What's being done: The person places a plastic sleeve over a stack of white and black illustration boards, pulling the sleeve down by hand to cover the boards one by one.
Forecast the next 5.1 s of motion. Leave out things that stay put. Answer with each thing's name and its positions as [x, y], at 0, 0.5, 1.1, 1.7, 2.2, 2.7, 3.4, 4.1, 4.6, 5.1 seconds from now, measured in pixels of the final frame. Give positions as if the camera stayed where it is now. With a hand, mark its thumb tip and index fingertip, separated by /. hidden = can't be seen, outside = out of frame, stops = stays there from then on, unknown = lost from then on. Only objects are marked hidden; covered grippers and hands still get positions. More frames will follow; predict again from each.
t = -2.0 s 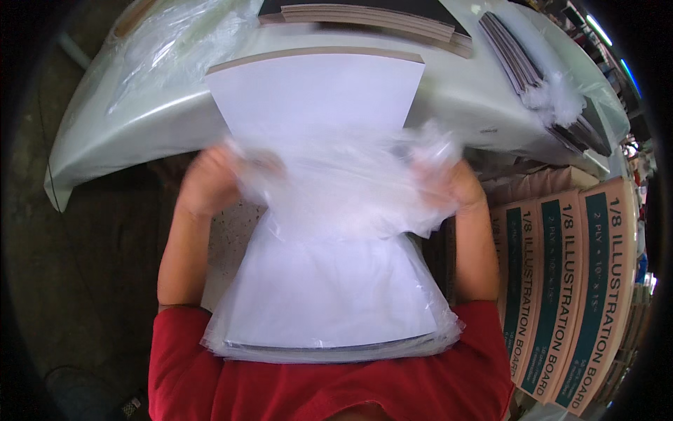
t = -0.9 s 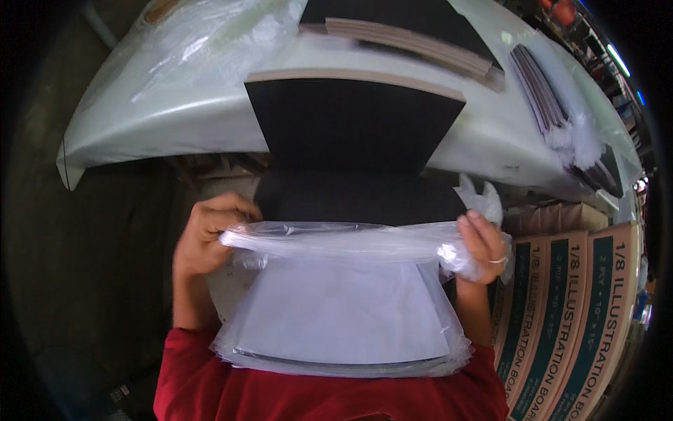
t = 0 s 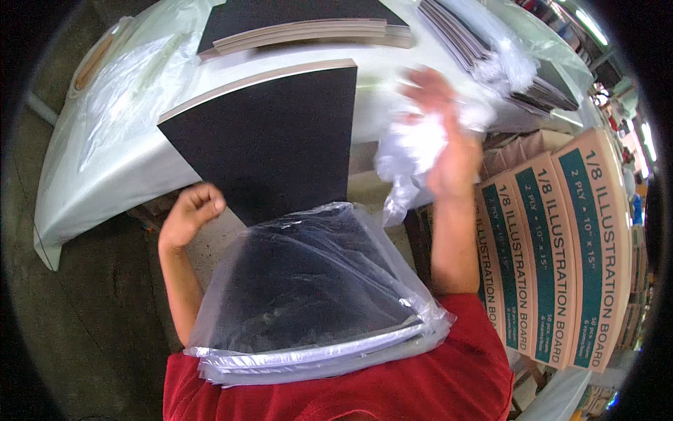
bunch of clear plastic sleeves: [419, 147] [303, 179] [298, 186] [307, 201] [359, 214] [369, 208] [394, 181] [381, 171] [328, 163] [318, 177]
black and white illustration board: [279, 142] [279, 142] [279, 142] [279, 142] [279, 142] [279, 142] [278, 195] [307, 238] [298, 296] [298, 296]
clear plastic sleeve: hidden hidden hidden hidden [299, 200] [301, 187] [273, 199] [307, 241] [290, 298] [290, 298]
left hand: [229, 203]/[227, 206] [266, 142]/[269, 147] [269, 149]/[270, 149] [278, 161]/[278, 157] [228, 206]/[246, 215] [230, 184]/[247, 196] [187, 209]/[191, 201] [241, 231]/[243, 229] [291, 138]/[288, 141] [284, 138]/[286, 136]
right hand: [437, 105]/[419, 82] [299, 142]/[292, 139] [299, 143]/[291, 133] [315, 158]/[313, 153] [405, 182]/[392, 160] [394, 185]/[369, 144] [393, 157]/[392, 142] [372, 183]/[372, 178] [320, 108]/[280, 102] [302, 130]/[293, 124]

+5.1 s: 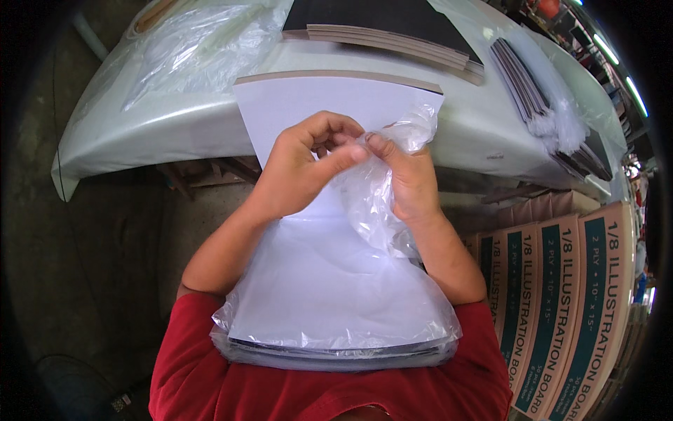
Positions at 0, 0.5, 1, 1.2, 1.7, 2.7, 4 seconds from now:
bunch of clear plastic sleeves: [381, 184] [380, 196] [430, 210] [405, 217] [400, 218] hidden [368, 181]
black and white illustration board: [331, 116] [331, 116] [331, 116] [331, 116] [331, 116] [331, 224] [333, 294]
clear plastic sleeve: hidden [355, 148] [369, 191] [332, 182] [315, 163] [330, 229] [333, 294]
left hand: [359, 140]/[358, 139] [328, 116]/[336, 121] [298, 204]/[305, 205] [255, 124]/[277, 138] [189, 152]/[220, 129] [270, 216]/[270, 217] [333, 141]/[330, 144]
right hand: [377, 137]/[366, 129] [393, 166]/[384, 155] [462, 172]/[444, 171] [424, 205]/[409, 188] [460, 167]/[424, 147] [399, 206]/[392, 204] [369, 141]/[361, 132]

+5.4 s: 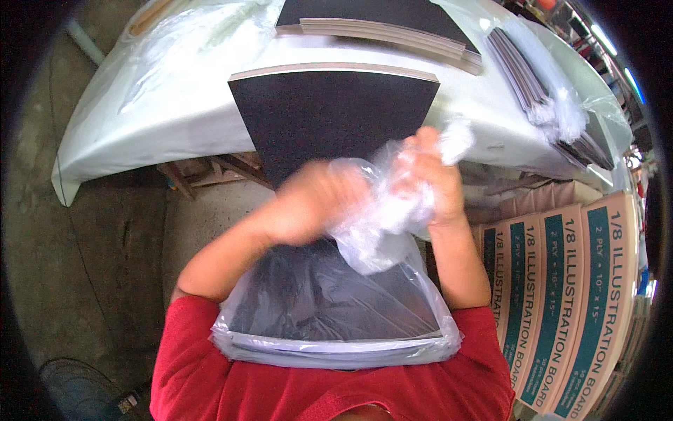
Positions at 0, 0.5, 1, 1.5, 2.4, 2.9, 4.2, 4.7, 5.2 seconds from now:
bunch of clear plastic sleeves: [394, 205] [389, 219] [395, 186] [394, 210] [377, 170] [373, 175] [433, 212] [425, 233] [433, 228]
black and white illustration board: [331, 126] [331, 126] [331, 126] [337, 161] [337, 290] stops
black and white illustration board: hidden hidden hidden [332, 100] [332, 100] [332, 100] [332, 100] [332, 100] [347, 184]
clear plastic sleeve: [363, 189] [337, 175] [337, 109] [336, 146] [337, 290] stops
clear plastic sleeve: hidden hidden hidden hidden hidden hidden [380, 203] [322, 177] [350, 185]
left hand: [362, 199]/[350, 198] [246, 145]/[269, 143] [235, 109]/[237, 86] [246, 149]/[252, 149] [354, 131]/[348, 141] [337, 122]/[335, 133] [305, 201]/[302, 201] [240, 194]/[265, 166] [249, 189]/[251, 186]
right hand: [405, 153]/[432, 163] [430, 188]/[421, 180] [463, 112]/[474, 83] [433, 159]/[425, 161] [385, 122]/[346, 106] [374, 135]/[368, 116] [448, 162]/[432, 160] [438, 142]/[436, 122] [455, 175]/[457, 149]

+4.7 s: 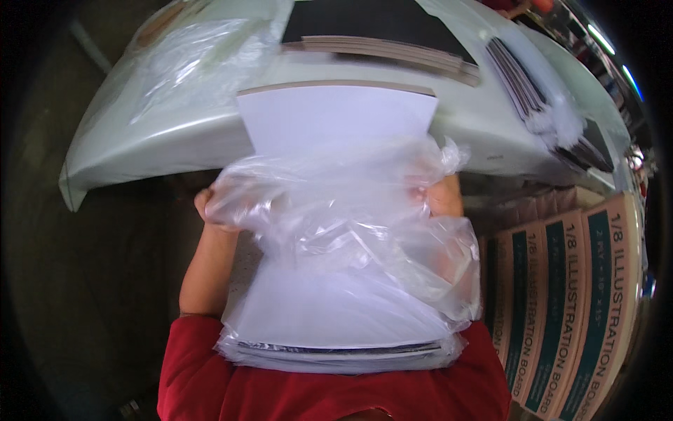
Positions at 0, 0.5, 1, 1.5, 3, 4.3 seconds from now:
bunch of clear plastic sleeves: [426, 242] [432, 236] [403, 210] [384, 178] [398, 184] [447, 204]
black and white illustration board: [336, 132] [348, 195] [343, 271] [334, 286] stops
black and white illustration board: hidden [338, 127] [338, 127] [338, 127] [338, 127] [339, 191]
clear plastic sleeve: [326, 189] [352, 197] [343, 271] [334, 286] stops
clear plastic sleeve: hidden hidden hidden hidden [366, 206] [339, 193]
left hand: [247, 205]/[271, 179] [257, 200]/[258, 198] [286, 222]/[290, 221] [361, 148]/[355, 155] [328, 181]/[331, 188] [246, 193]/[253, 181]
right hand: [436, 154]/[434, 134] [453, 184]/[454, 159] [394, 215]/[394, 216] [396, 120]/[349, 100] [408, 140]/[428, 154] [448, 174]/[449, 156]

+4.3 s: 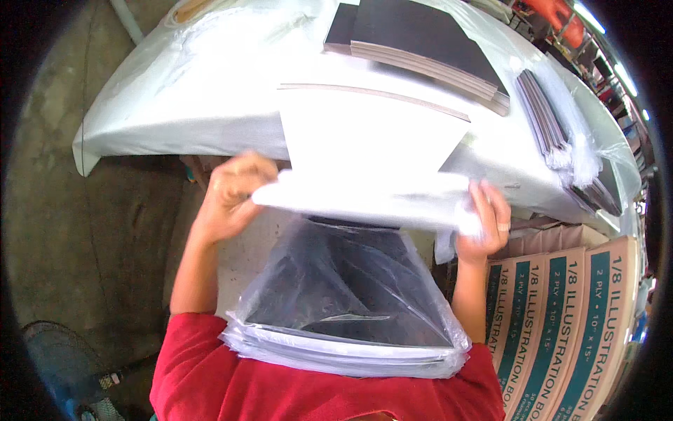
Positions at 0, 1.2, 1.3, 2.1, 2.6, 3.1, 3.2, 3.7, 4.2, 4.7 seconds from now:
bunch of clear plastic sleeves: [463, 223] [423, 186] [416, 184] [405, 191] [408, 193] [448, 217] [431, 222] [411, 237] [455, 237] [445, 250]
black and white illustration board: [363, 198] [352, 294] stops
black and white illustration board: [368, 132] [368, 132] [368, 132] [368, 132] [368, 132] [368, 132] [368, 132] [368, 132] [377, 200] [336, 260]
clear plastic sleeve: [363, 200] [352, 294] stops
clear plastic sleeve: hidden hidden hidden hidden [373, 164] [392, 217] [364, 199] [336, 192] [367, 203] [334, 262]
left hand: [268, 188]/[277, 177] [409, 181]/[399, 176] [393, 164]/[387, 168] [384, 149]/[381, 151] [333, 117]/[346, 135] [338, 230]/[329, 230] [307, 169]/[310, 177] [245, 190]/[271, 174] [279, 181]/[282, 180] [286, 220]/[289, 222]
right hand: [467, 194]/[471, 178] [438, 156]/[402, 110] [426, 159]/[392, 120] [407, 144]/[399, 140] [410, 186]/[405, 175] [470, 184]/[453, 181] [437, 197]/[424, 190] [444, 186]/[448, 169] [478, 199]/[474, 191] [402, 237]/[400, 240]

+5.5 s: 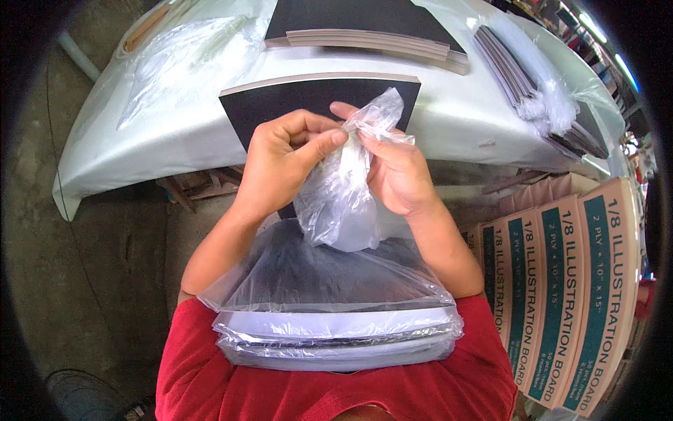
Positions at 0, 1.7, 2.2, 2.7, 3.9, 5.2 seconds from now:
bunch of clear plastic sleeves: [345, 174] [398, 216] [444, 223] [409, 173] [391, 173] [364, 163]
black and white illustration board: [316, 111] [316, 111] [316, 111] [313, 151] [330, 271] [330, 271]
clear plastic sleeve: hidden [342, 179] [361, 183] [306, 111] [330, 273] [330, 273]
left hand: [337, 134]/[339, 135] [279, 211]/[301, 204] [262, 170]/[283, 173] [227, 127]/[225, 89] [326, 169]/[320, 161] [331, 136]/[334, 142]
right hand: [365, 130]/[339, 112] [425, 168]/[408, 150] [449, 214]/[418, 185] [443, 99]/[442, 80] [406, 128]/[366, 97] [365, 129]/[355, 125]

